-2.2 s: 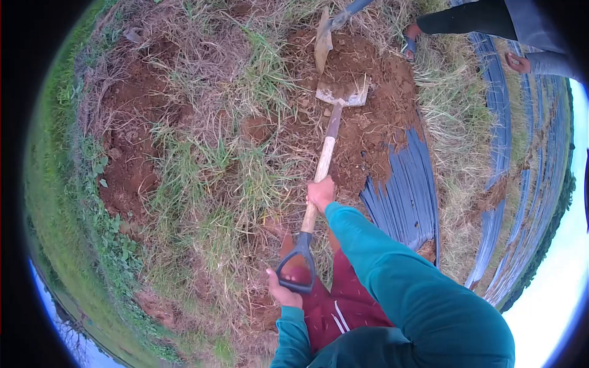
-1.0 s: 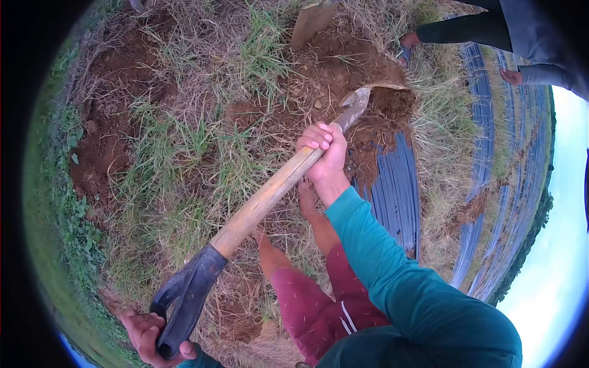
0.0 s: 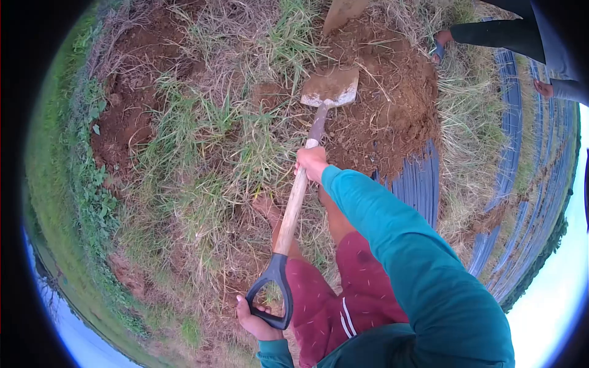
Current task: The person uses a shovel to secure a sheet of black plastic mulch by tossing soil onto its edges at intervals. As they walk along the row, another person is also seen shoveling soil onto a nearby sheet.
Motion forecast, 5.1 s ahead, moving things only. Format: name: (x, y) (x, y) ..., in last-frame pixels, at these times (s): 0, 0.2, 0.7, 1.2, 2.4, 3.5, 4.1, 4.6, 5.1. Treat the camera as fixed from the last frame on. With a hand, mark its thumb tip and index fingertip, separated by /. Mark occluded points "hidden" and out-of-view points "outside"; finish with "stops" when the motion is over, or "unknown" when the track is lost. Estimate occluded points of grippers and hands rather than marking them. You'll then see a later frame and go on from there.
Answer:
wooden-shafted shovel with black D-grip: (299, 189) (286, 202) outside (235, 306) hidden outside hidden outside outside
left hand: (238, 297)/(249, 298) (233, 293)/(233, 291) outside unknown
right hand: (300, 154)/(301, 157) (288, 159)/(290, 161) (274, 236)/(277, 225) (405, 318)/(400, 319) (562, 189)/(559, 190) (561, 115)/(558, 115) (575, 165)/(572, 167) (569, 146)/(569, 154) (485, 296)/(478, 305)

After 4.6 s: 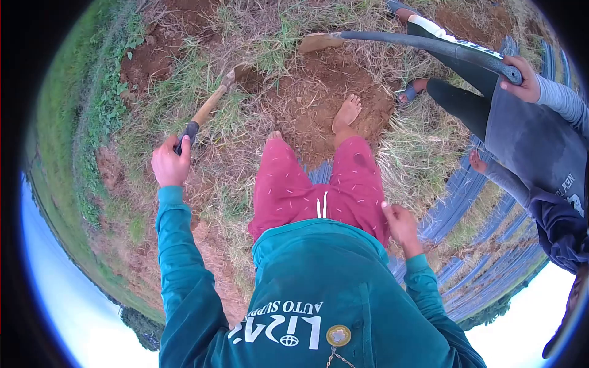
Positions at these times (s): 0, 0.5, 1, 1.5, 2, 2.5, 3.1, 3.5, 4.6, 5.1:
wooden-shafted shovel with black D-grip: (209, 106) (181, 123) (240, 214) (255, 289) (257, 346) (258, 336) (249, 329) (243, 330) (271, 341) (273, 337)
left hand: (186, 135)/(178, 148) (149, 101)/(142, 97) (253, 218)/(242, 216) (264, 289)/(261, 289) (254, 348)/(257, 346) (261, 338)/(265, 337) (253, 334)/(255, 334) (245, 331)/(247, 332) (271, 340)/(273, 340) (270, 337)/(271, 338)
right hand: (387, 208)/(390, 214) (279, 251)/(277, 256) (225, 271)/(223, 269) (185, 261)/(184, 259) (255, 316)/(255, 314) (182, 277)/(183, 278) (210, 312)/(210, 310) (215, 304)/(215, 303) (238, 319)/(237, 318) (259, 325)/(258, 324)

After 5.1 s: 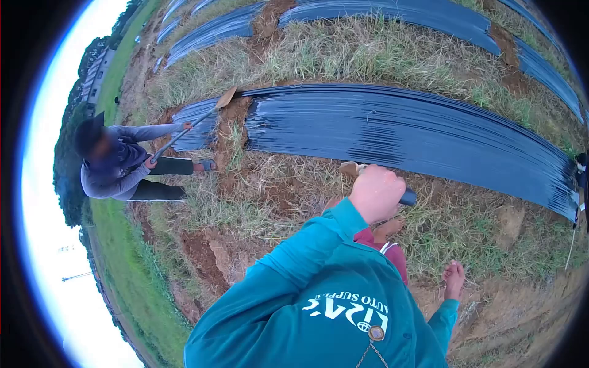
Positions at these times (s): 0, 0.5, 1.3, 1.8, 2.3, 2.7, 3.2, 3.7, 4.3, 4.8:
wooden-shafted shovel with black D-grip: (379, 182) (408, 195) (266, 130) (252, 82) (289, 62) (255, 72) (184, 30) (204, 22) (208, 1) (239, 10)
left hand: (390, 202)/(390, 194) (425, 241)/(428, 235) (250, 138)/(238, 140) (237, 80)/(231, 81) (287, 64)/(283, 67) (251, 73)/(247, 79) (169, 29)/(165, 30) (190, 11)/(190, 10) outside outside
right hand: (453, 264)/(450, 263) (438, 269)/(435, 268) (383, 168)/(395, 175) (314, 52)/(319, 58) (412, 22)/(416, 24) outside (241, 4)/(246, 3) outside (236, 12)/(243, 12) (247, 20)/(250, 21)

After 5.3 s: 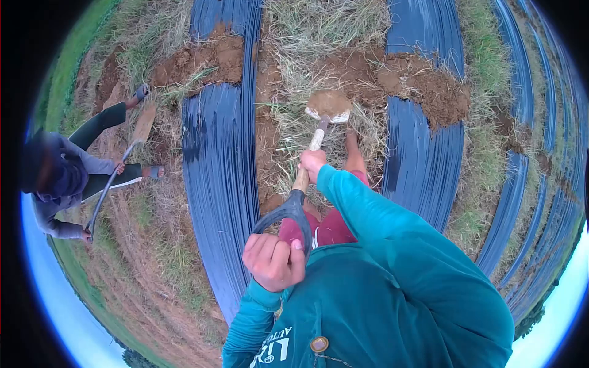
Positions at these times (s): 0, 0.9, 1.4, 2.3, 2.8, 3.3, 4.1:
wooden-shafted shovel with black D-grip: (306, 173) (296, 153) (296, 180) (277, 183) (277, 178) (287, 181) (307, 179)
left hand: (294, 242)/(285, 254) (255, 198)/(254, 211) (275, 235)/(272, 240) (258, 238)/(255, 240) (259, 231)/(256, 232) (250, 241)/(260, 239) (281, 240)/(288, 243)
right hand: (303, 154)/(303, 156) (298, 150)/(309, 152) (302, 161)/(307, 162) (279, 183)/(281, 184) (284, 174)/(284, 176) (289, 183)/(298, 180) (308, 164)/(309, 166)

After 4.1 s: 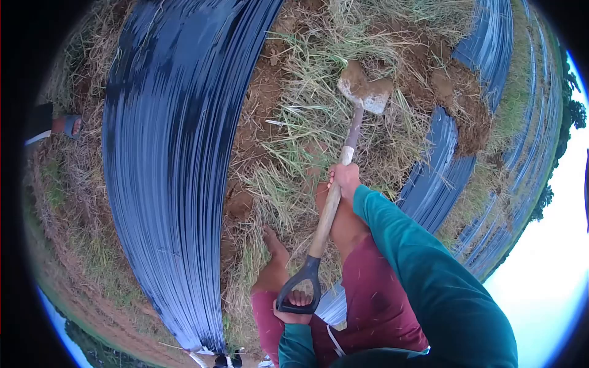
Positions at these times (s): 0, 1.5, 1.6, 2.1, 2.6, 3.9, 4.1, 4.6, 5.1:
wooden-shafted shovel with black D-grip: (333, 198) (343, 131) (342, 131) (332, 115) hidden hidden hidden hidden hidden
left hand: (278, 297)/(292, 303) (256, 238)/(264, 247) (251, 247)/(261, 254) (274, 276)/(298, 286) unknown
right hand: (332, 168)/(334, 171) (348, 92)/(350, 93) (348, 91)/(350, 91) (327, 58)/(338, 56) unknown

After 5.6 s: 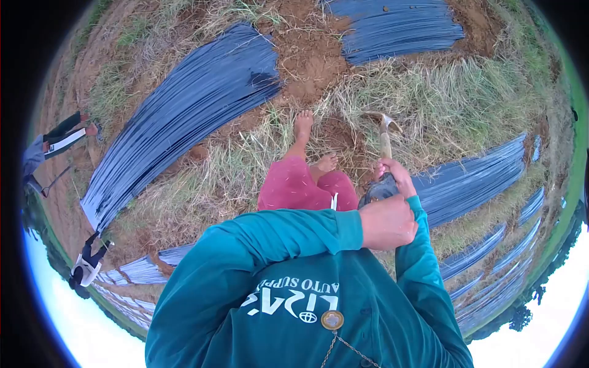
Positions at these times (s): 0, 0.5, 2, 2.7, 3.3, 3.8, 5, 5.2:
wooden-shafted shovel with black D-grip: (387, 161) (374, 141) (220, 322) (200, 310) (190, 301) (127, 296) (122, 289) (123, 291)
left hand: (395, 231)/(396, 224) (385, 203)/(385, 195) (202, 353)/(200, 348) (199, 317)/(203, 316) (193, 318)/(197, 317) (129, 307)/(133, 308) (123, 291)/(125, 293) (121, 292)/(123, 293)
right hand: (378, 158)/(380, 162) (369, 144)/(373, 148) (404, 203)/(402, 201) (280, 202)/(279, 201) (179, 214)/(182, 211) (122, 226)/(125, 220) (130, 248)/(131, 243) (126, 263)/(126, 258)

